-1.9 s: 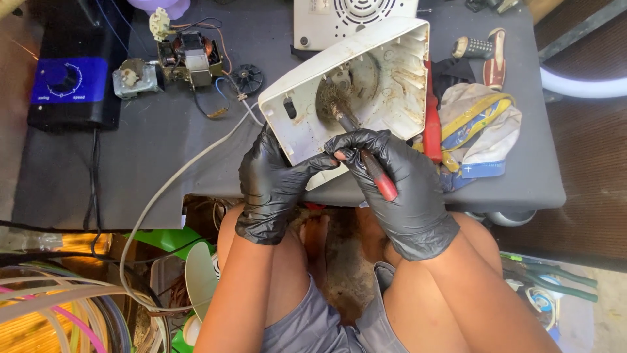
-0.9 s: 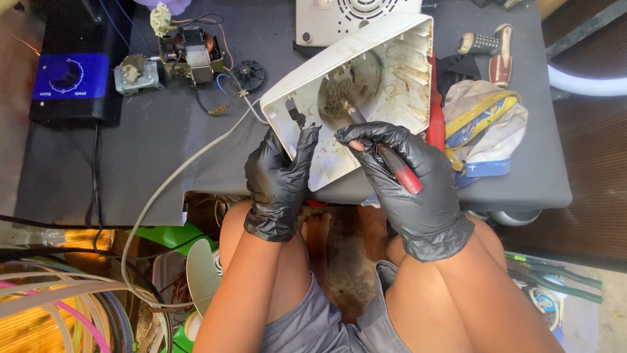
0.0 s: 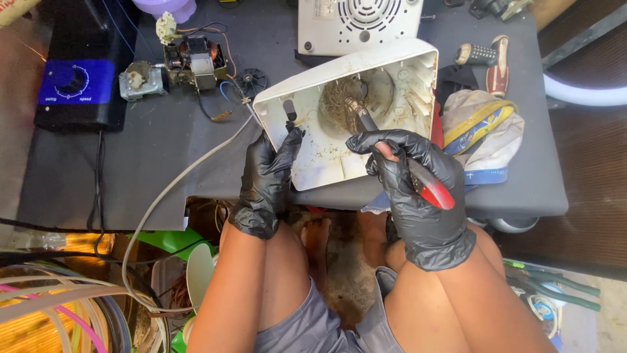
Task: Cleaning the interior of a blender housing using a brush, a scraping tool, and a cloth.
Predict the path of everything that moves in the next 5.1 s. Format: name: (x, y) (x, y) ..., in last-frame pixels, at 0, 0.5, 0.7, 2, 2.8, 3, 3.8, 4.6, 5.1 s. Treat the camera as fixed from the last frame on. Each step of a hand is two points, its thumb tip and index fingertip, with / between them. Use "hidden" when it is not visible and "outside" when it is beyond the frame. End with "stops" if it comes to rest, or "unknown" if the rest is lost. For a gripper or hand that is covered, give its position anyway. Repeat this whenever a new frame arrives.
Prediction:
white plastic blender housing: (348, 113) (352, 122) (348, 124) (358, 126) (356, 123) (348, 117) (254, 78) (301, 85) (338, 93)
brush with red-tipped black handle: (387, 149) (396, 150) (357, 157) (384, 160) (374, 167) (388, 182) (386, 141) (363, 175) (363, 175)
beige cloth with yellow and blue trim: (482, 132) (482, 132) (482, 132) (482, 132) (482, 132) (482, 132) (482, 132) (482, 132) (477, 102)
left hand: (296, 133)/(298, 117) (295, 133)/(298, 112) (294, 134)/(293, 109) (297, 142)/(297, 117) (297, 141)/(295, 120) (291, 135)/(285, 111) (223, 129)/(198, 111) (260, 129)/(238, 108) (290, 130)/(272, 104)
right hand: (381, 144)/(364, 146) (383, 143)/(365, 162) (374, 150)/(360, 175) (356, 168)/(361, 171) (372, 162)/(365, 177) (387, 173)/(371, 192) (365, 162)/(376, 141) (394, 152)/(395, 136) (455, 109)/(499, 106)

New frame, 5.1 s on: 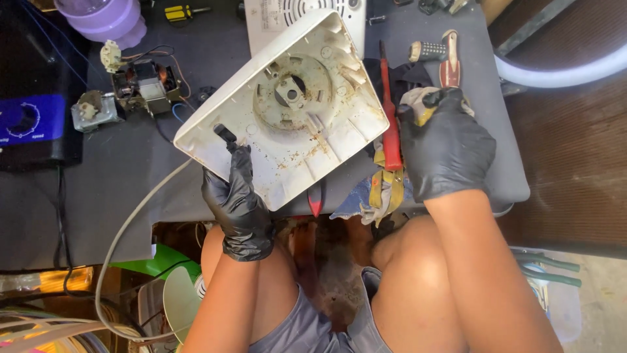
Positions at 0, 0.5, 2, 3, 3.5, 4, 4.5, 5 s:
white plastic blender housing: (284, 110) (279, 110) (241, 115) (246, 106) stops
beige cloth with yellow and blue trim: (427, 102) (433, 96) (357, 163) (352, 155) (361, 164) (352, 167) (354, 174) (372, 174)
left hand: (240, 153)/(220, 128) (236, 154)/(216, 131) (202, 155)/(182, 135) (208, 150)/(189, 127) (211, 150)/(189, 130) (209, 149)/(190, 128) (210, 150)/(192, 130) (208, 138)/(198, 127)
right hand: (406, 111)/(449, 105) (432, 124)/(445, 106) (373, 144)/(386, 141) (395, 134)/(386, 120) (357, 189)/(353, 164) (356, 160)/(355, 143) (394, 148)/(379, 138) (393, 146)/(373, 140)

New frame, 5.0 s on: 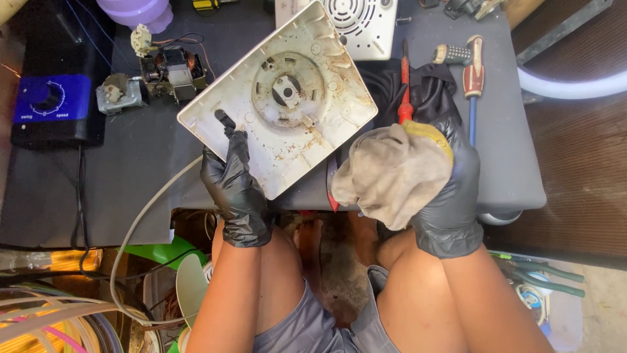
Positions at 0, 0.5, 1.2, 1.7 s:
white plastic blender housing: (277, 100) (279, 102) (288, 105) (296, 119)
left hand: (236, 126)/(227, 114) (236, 139)/(217, 117) (241, 138)/(228, 117) (244, 149)/(237, 122)
right hand: (415, 145)/(395, 139) (429, 141)/(403, 138) (379, 147)/(381, 143) (385, 138)/(442, 90)

